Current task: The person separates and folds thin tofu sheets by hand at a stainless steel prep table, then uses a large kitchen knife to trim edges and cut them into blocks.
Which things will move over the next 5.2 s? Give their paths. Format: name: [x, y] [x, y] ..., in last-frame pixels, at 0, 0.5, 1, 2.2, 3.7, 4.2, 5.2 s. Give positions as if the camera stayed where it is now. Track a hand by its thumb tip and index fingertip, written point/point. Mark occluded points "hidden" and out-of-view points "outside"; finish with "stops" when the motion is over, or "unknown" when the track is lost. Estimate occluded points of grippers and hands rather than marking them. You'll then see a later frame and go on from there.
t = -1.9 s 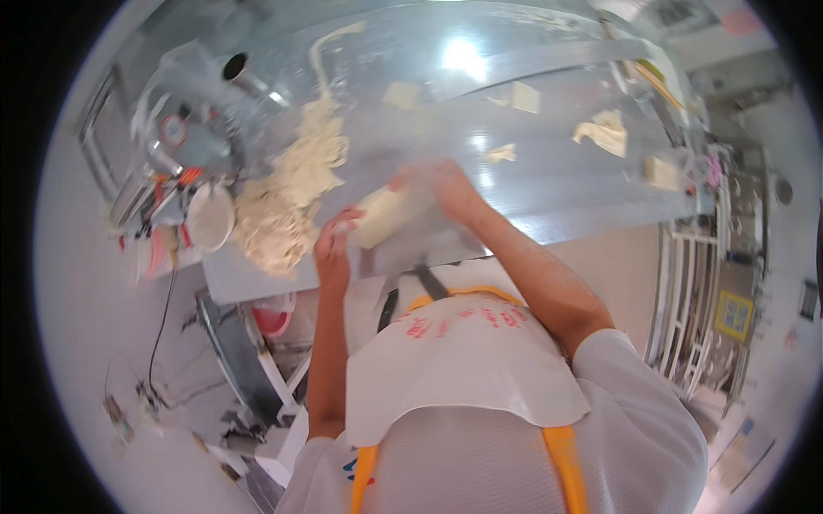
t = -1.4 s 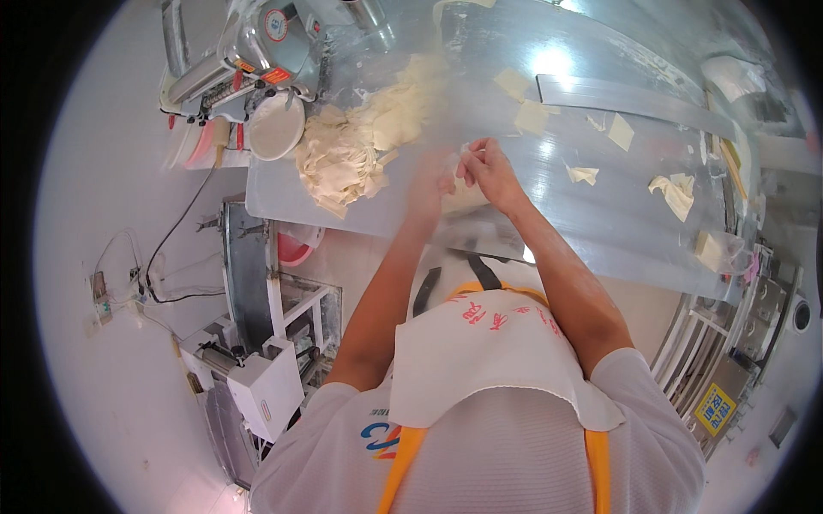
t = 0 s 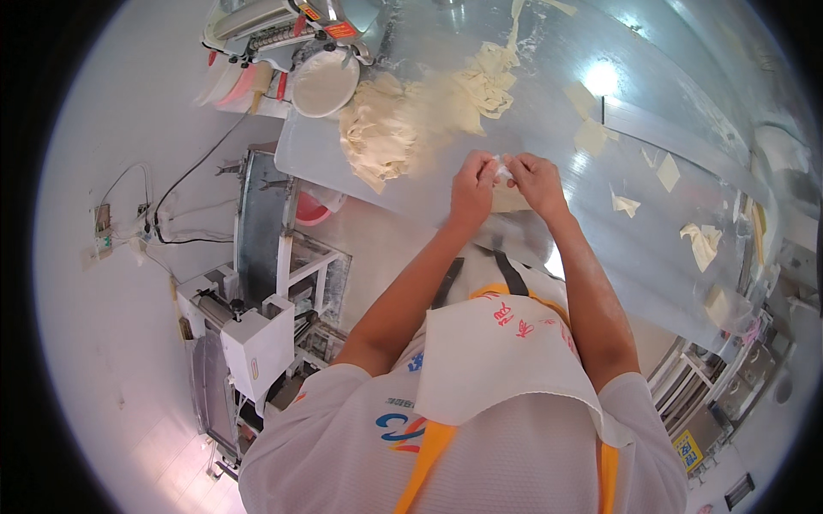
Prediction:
large thin tofu sheet: [702, 243] [702, 243] [702, 243] [685, 298] [718, 293] [739, 296] [726, 287]
left hand: [492, 164]/[492, 165] [491, 165]/[489, 165] [419, 157]/[417, 150] [699, 296]/[700, 285] [722, 303]/[716, 295] [745, 294]/[741, 288] [750, 298]/[746, 294]
right hand: [508, 167]/[515, 174] [512, 174]/[510, 169] [607, 227]/[609, 220] [698, 304]/[702, 296] [743, 299]/[736, 297] [770, 320]/[766, 310] [747, 312]/[742, 283]

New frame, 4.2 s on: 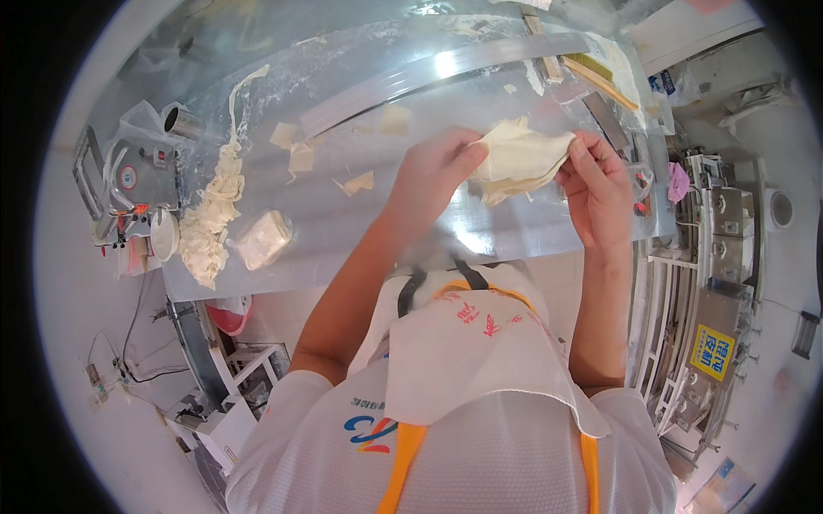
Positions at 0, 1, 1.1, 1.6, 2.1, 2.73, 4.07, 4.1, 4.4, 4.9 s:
large thin tofu sheet: [521, 161] [506, 168] [513, 168] [554, 164] [578, 160] [574, 170] [567, 170] [567, 170] [585, 156] [590, 108]
left hand: [483, 153]/[485, 151] [503, 149]/[498, 150] [507, 166]/[499, 164] [532, 150]/[529, 149] [558, 129]/[551, 121] [563, 155]/[551, 146] [541, 158]/[539, 146] [541, 159]/[540, 145] [561, 178]/[555, 170] [545, 92]/[533, 85]
right hand: [577, 142]/[560, 136] [555, 167]/[526, 143] [549, 172]/[523, 149] [571, 155]/[563, 137] [604, 127]/[592, 119] [584, 144]/[576, 131] [600, 126]/[594, 125] [601, 126]/[593, 125] [617, 109]/[604, 108] [675, 76]/[664, 70]

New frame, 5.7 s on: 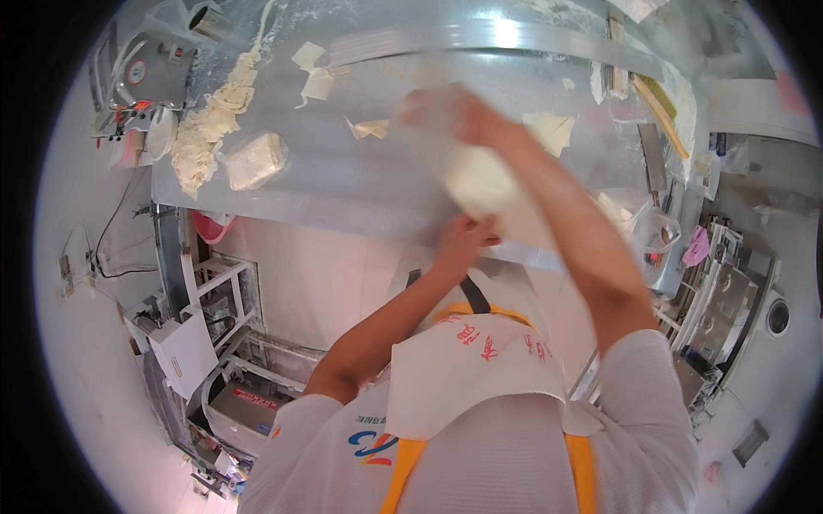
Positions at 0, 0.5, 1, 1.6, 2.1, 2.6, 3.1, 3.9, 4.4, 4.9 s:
large thin tofu sheet: [486, 182] [444, 199] [470, 172] [477, 173] [493, 171] stops
triangular tofu sheet offcut: hidden hidden hidden hidden hidden hidden hidden [384, 156] [384, 156] [370, 169]
cleaver with light wooden handle: [673, 211] [673, 211] [673, 211] [673, 211] [673, 211] [666, 207] [683, 206] [469, 160] [453, 156] [462, 155]
left hand: [493, 219]/[495, 225] [421, 216]/[414, 196] [464, 184]/[462, 146] [457, 176]/[451, 140] [448, 171]/[442, 135] [443, 170]/[439, 134] [441, 172]/[437, 136] [437, 159]/[438, 133] [443, 162]/[442, 134] [423, 176]/[416, 144]
right hand: [425, 117]/[426, 107] [496, 198]/[493, 177] [513, 198]/[523, 170] [494, 171]/[503, 142] [688, 224]/[689, 221] [657, 241]/[661, 238] [669, 240]/[683, 238] [464, 204]/[473, 203] [451, 203]/[459, 194] [458, 201]/[467, 197]

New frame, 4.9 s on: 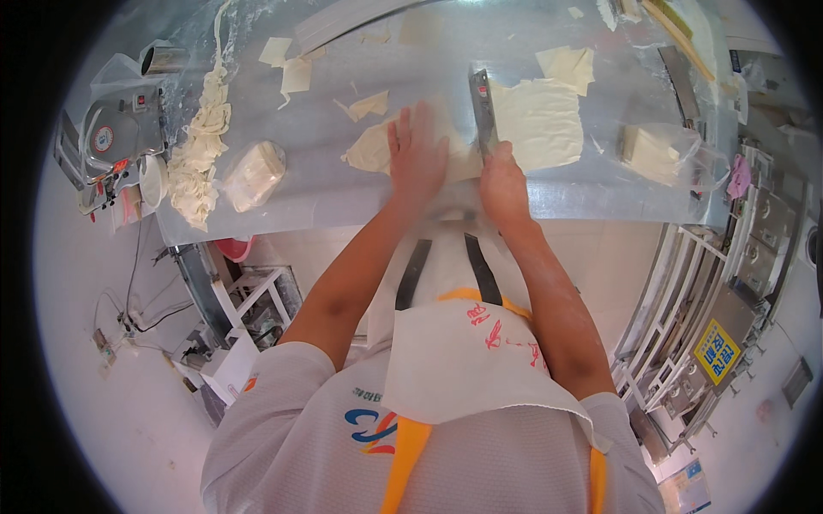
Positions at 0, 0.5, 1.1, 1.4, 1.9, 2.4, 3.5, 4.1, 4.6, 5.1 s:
large thin tofu sheet: [536, 125] [536, 125] [526, 128] [507, 126] [550, 140] [654, 207] [551, 168] stops
cleaver with light wooden handle: [484, 113] [475, 139] [652, 259] [677, 208] [686, 180] stops
clear bag with two square tofu stacks: [652, 154] [652, 154] [652, 154] [652, 154] [652, 154] [652, 154] [650, 159] [649, 157] [634, 161] [639, 161]
left hand: [444, 142]/[428, 109] [428, 147]/[414, 114] [486, 122]/[461, 116] [463, 126]/[443, 122] [522, 146]/[506, 132] [687, 219]/[688, 187] [601, 137]/[603, 135] [608, 113]/[598, 111] [582, 155]/[573, 157] [587, 155]/[580, 154]
right hand: [489, 164]/[498, 158] [483, 189]/[490, 184] [637, 290]/[654, 288] [666, 239]/[678, 237] [686, 206]/[694, 201] [662, 199]/[640, 188] [676, 169]/[674, 164] [665, 135]/[669, 141] [658, 168]/[660, 174] [660, 183]/[662, 181]

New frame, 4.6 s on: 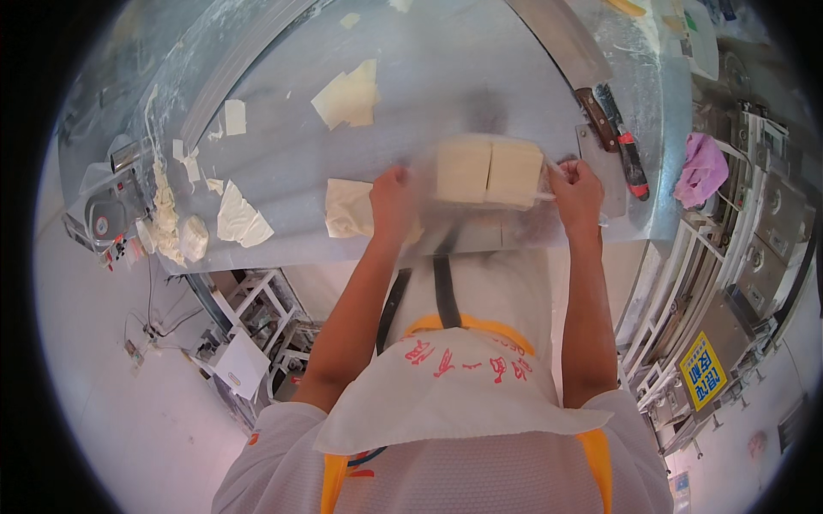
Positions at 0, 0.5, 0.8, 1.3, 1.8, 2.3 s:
left hand: [421, 177]/[412, 181] [420, 178]/[412, 179] [419, 140]/[422, 136] [434, 132]/[431, 132] [425, 141]/[435, 133] [428, 163]/[439, 136]
right hand: [548, 169]/[559, 175] [550, 190]/[558, 185] [557, 158]/[551, 158] [543, 139]/[549, 150] [549, 142]/[557, 141] [550, 165]/[553, 150]

